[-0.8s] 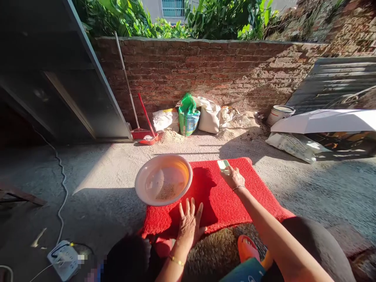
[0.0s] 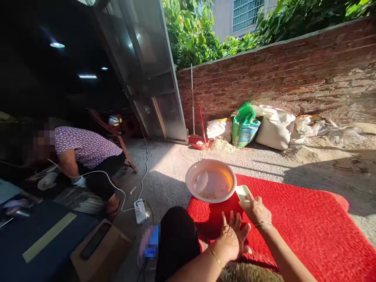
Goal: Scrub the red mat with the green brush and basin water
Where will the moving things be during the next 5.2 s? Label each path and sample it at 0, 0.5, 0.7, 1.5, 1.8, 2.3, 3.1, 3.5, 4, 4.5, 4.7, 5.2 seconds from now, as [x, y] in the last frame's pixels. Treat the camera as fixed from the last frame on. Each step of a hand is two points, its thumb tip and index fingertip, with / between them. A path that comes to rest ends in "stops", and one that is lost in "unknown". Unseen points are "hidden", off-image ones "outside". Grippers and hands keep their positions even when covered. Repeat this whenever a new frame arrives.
pale green scrub brush: [244, 195] [337, 222] [261, 203] [250, 207] [327, 231] [287, 227] outside [273, 253] outside outside [372, 265] [258, 218]
left hand: [252, 249]/[250, 223] [241, 242]/[247, 223] [240, 240]/[247, 222] [240, 241]/[247, 222] [239, 239]/[247, 223] [237, 235]/[247, 222] [236, 240]/[241, 218] [234, 236]/[242, 219] [234, 237]/[241, 218] stops
right hand: [242, 200]/[245, 198] [322, 222]/[335, 226] [258, 211]/[263, 207] [251, 218]/[254, 212] [317, 234]/[328, 236] [284, 240]/[288, 234] outside [279, 272]/[277, 260] outside outside outside [254, 228]/[259, 221]

